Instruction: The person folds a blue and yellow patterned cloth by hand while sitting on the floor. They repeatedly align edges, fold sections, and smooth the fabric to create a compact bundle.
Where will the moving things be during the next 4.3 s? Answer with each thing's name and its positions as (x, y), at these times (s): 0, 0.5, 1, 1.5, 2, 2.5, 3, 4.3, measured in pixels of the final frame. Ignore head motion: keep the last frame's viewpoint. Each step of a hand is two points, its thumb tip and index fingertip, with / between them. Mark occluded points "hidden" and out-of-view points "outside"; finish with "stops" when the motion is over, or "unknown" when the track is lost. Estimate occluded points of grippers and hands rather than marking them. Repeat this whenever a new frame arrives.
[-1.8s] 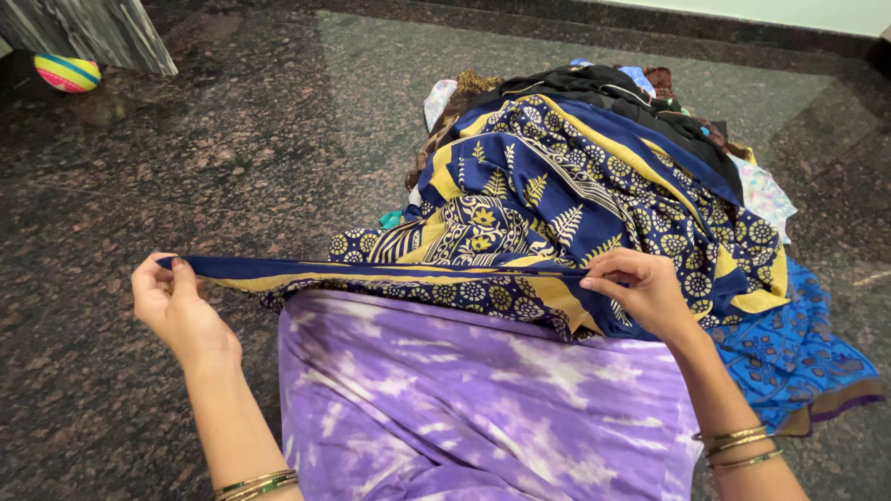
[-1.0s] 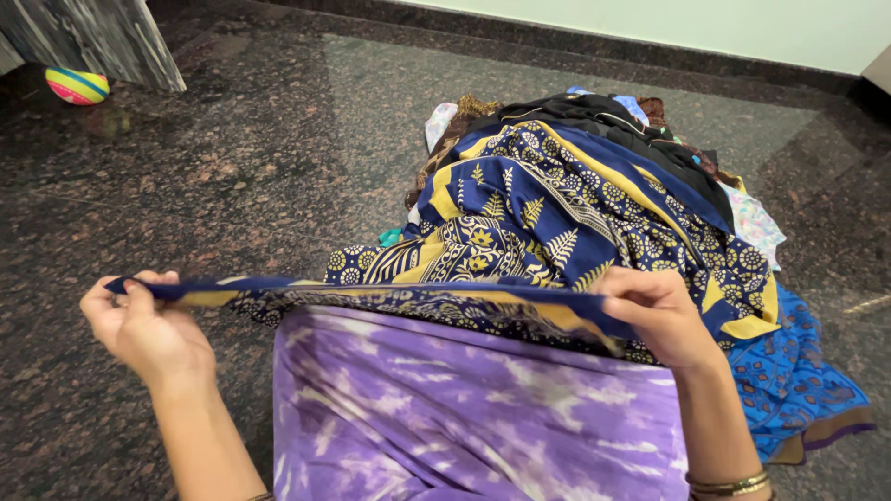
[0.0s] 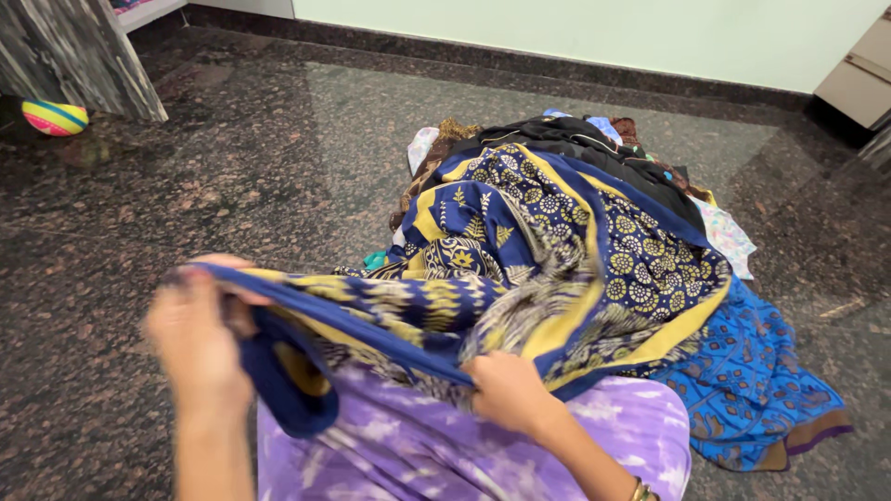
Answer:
blue and yellow patterned cloth: (522, 285) (494, 268) (508, 279) (512, 285) (509, 280) (509, 279) (504, 277) (511, 280)
left hand: (201, 268)/(239, 271) (121, 279)/(161, 279) (202, 264)/(229, 244) (187, 273)/(212, 251) (166, 282)/(194, 261) (157, 288)/(185, 267) (143, 287)/(175, 266) (149, 280)/(176, 274)
right hand: (479, 394)/(470, 382) (809, 236)/(810, 224) (545, 347)/(548, 314) (445, 356)/(443, 323) (516, 325)/(511, 306) (518, 314)/(508, 305) (466, 392)/(469, 378) (544, 319)/(542, 301)

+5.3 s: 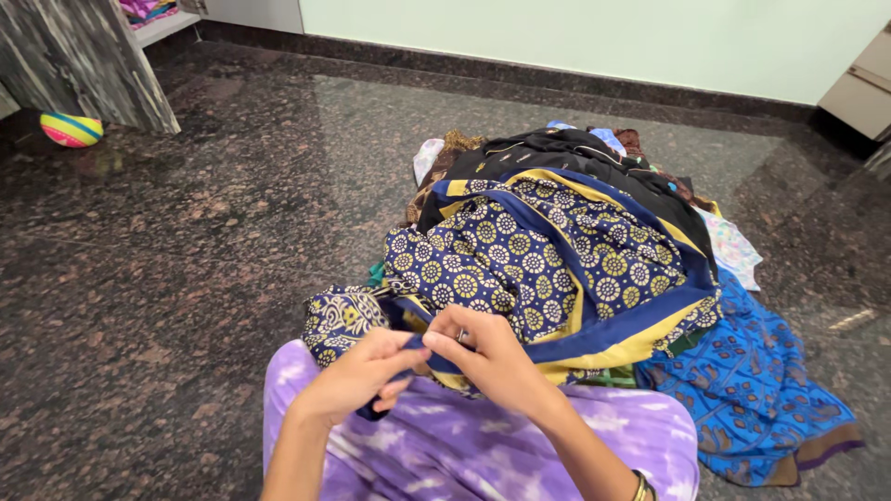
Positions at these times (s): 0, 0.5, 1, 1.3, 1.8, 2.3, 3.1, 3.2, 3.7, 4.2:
blue and yellow patterned cloth: (518, 285) (472, 331) (444, 309) (448, 300) (448, 299) (439, 297) (422, 306) stops
left hand: (425, 347)/(423, 364) (28, 302)/(52, 317) (72, 291)/(104, 305) (147, 272)/(176, 289) (172, 270)/(204, 289) (123, 289)/(161, 306) (78, 313)/(121, 326) (81, 318)/(120, 328) (60, 332)/(104, 341) (50, 330)/(92, 342)
right hand: (429, 344)/(431, 346) (564, 467)/(540, 429) (640, 298)/(639, 258) (460, 376)/(460, 341) (354, 325)/(367, 307) (355, 336)/(359, 313) (394, 265)/(391, 258) (392, 284)/(381, 277) (395, 310)/(375, 303) (415, 319)/(421, 307)

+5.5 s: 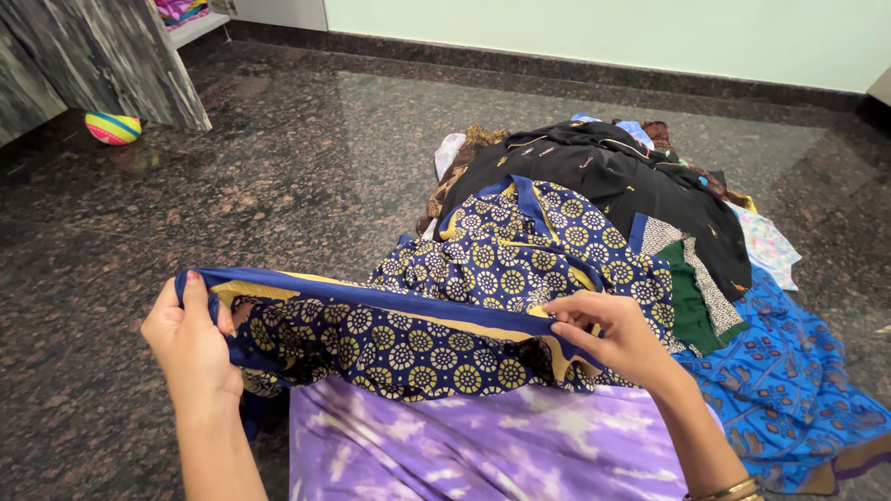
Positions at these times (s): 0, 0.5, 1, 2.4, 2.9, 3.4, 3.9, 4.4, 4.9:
blue and yellow patterned cloth: (473, 303) (471, 304) (469, 305) (456, 324) (436, 300) (461, 305) (439, 308) (468, 273) (517, 308)
left hand: (194, 273)/(215, 290) (192, 274)/(214, 289) (221, 278)/(236, 296) (220, 249)/(237, 248) (196, 277)/(220, 279) (279, 263)/(299, 259) (124, 276)/(163, 280) (242, 227)/(266, 246) (272, 213)/(294, 228)
right hand: (556, 330)/(550, 313) (559, 332)/(564, 329) (553, 310)/(545, 307) (538, 454)/(518, 427) (647, 327)/(629, 297) (454, 374)/(461, 336) (535, 333)/(531, 321) outside/(867, 124) (827, 243)/(829, 221)

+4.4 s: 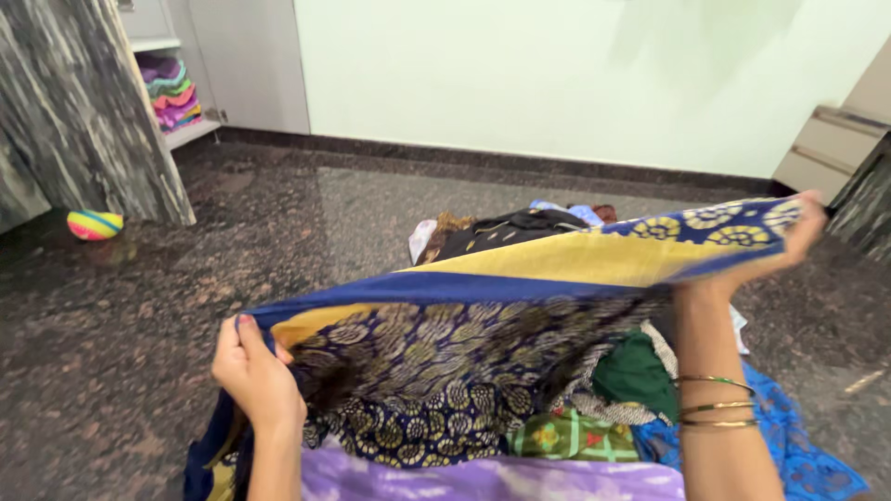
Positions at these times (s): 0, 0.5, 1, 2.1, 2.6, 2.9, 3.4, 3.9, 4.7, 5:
blue and yellow patterned cloth: (452, 348) (498, 379) (502, 429) (484, 423) (490, 420) (487, 417) (489, 427) (491, 430) (497, 419) (488, 420)
left hand: (244, 315)/(265, 331) (272, 301)/(292, 313) (278, 344)/(298, 345) (221, 396)/(242, 395) (213, 397)/(236, 402) (204, 397)/(225, 402) (216, 373)/(237, 383) (228, 369)/(248, 376) (462, 428)/(475, 409) (370, 368)/(379, 367)
right hand: (783, 214)/(754, 214) (750, 307)/(748, 289) (478, 408)/(469, 391) (494, 451)/(495, 448) (488, 427)/(486, 426) (525, 396)/(525, 392) (563, 404)/(567, 399) (572, 395)/(576, 385) (468, 417)/(469, 422) (470, 484)/(475, 466)

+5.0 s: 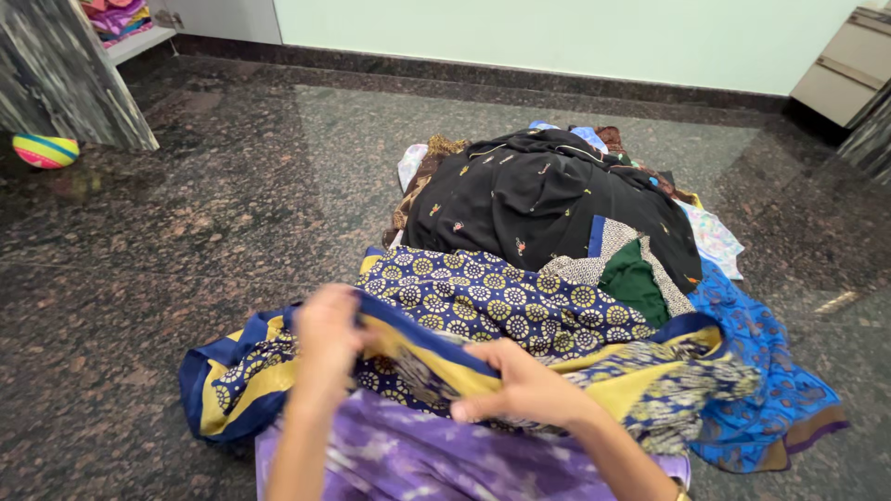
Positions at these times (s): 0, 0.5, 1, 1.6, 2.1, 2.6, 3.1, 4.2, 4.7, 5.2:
blue and yellow patterned cloth: (480, 351) (415, 366) (450, 328) (457, 334) (441, 335) (456, 333) (465, 335) (452, 335) stops
left hand: (353, 298)/(363, 296) (43, 310)/(60, 317) (233, 261)/(253, 256) (246, 262)/(269, 263) (172, 274)/(195, 272) (235, 281)/(255, 285) (227, 298)/(245, 299) (212, 298)/(231, 298) (195, 300)/(217, 303) (178, 303)/(199, 304)
right hand: (460, 416)/(466, 397) (636, 298)/(635, 287) (617, 347)/(636, 314) (412, 327)/(411, 313) (575, 277)/(576, 261) (662, 370)/(651, 341) (566, 406)/(571, 410) (506, 399)/(497, 385) (488, 410)/(491, 401) (536, 347)/(537, 341)

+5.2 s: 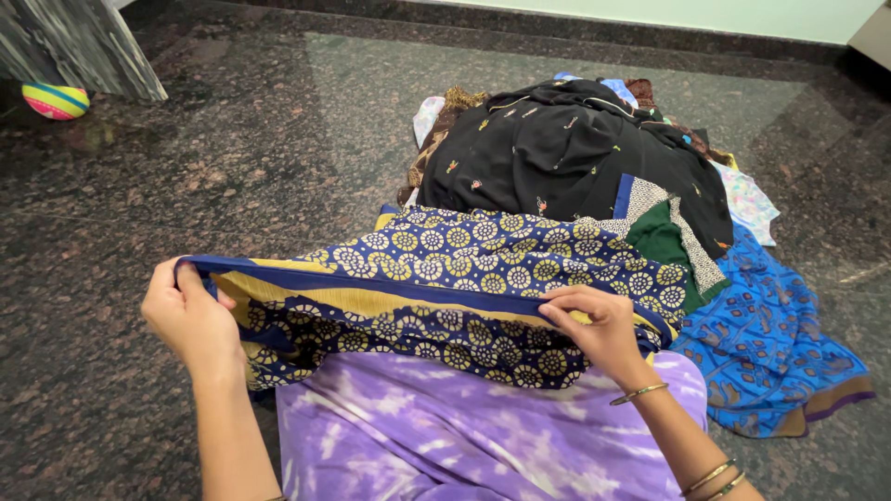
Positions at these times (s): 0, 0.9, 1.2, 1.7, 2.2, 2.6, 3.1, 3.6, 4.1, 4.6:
blue and yellow patterned cloth: (459, 295) (416, 299) (438, 303) (424, 299) (429, 298) (427, 297) (429, 298) (430, 300) (428, 214) outside
left hand: (185, 260)/(207, 262) (149, 165)/(165, 167) (357, 226)/(362, 199) (282, 214)/(295, 222) (188, 230)/(210, 248) (185, 241)/(208, 255) (184, 244)/(207, 260) (175, 237)/(196, 253) outside outside
right hand: (547, 310)/(548, 304) (541, 250)/(548, 258) (443, 245)/(441, 245) (480, 365)/(486, 347) (608, 226)/(602, 205) (587, 276)/(586, 246) (609, 276)/(593, 256) (619, 288)/(601, 271) (708, 122)/(713, 113) outside

